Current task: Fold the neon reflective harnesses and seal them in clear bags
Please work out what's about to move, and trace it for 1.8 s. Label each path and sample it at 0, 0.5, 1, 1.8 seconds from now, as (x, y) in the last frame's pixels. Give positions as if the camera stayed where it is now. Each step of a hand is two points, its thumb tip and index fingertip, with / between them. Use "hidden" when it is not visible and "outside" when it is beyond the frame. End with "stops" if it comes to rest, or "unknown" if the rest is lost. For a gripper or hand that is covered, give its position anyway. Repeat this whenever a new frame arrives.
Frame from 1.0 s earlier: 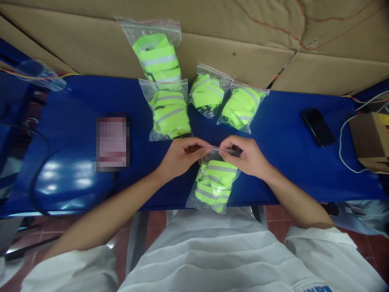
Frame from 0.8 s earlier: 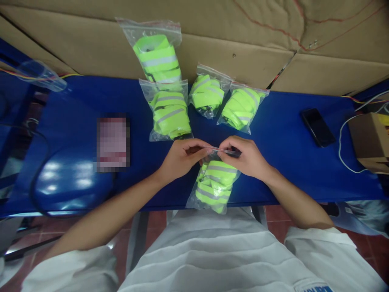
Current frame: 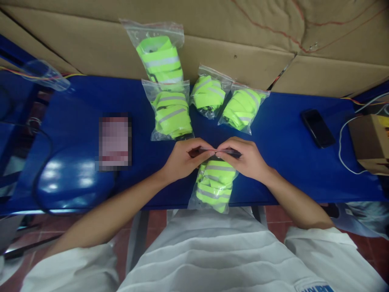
left hand: (217, 153)/(215, 152) (212, 152)/(214, 148) (208, 146)/(205, 145) (210, 150)/(209, 149)

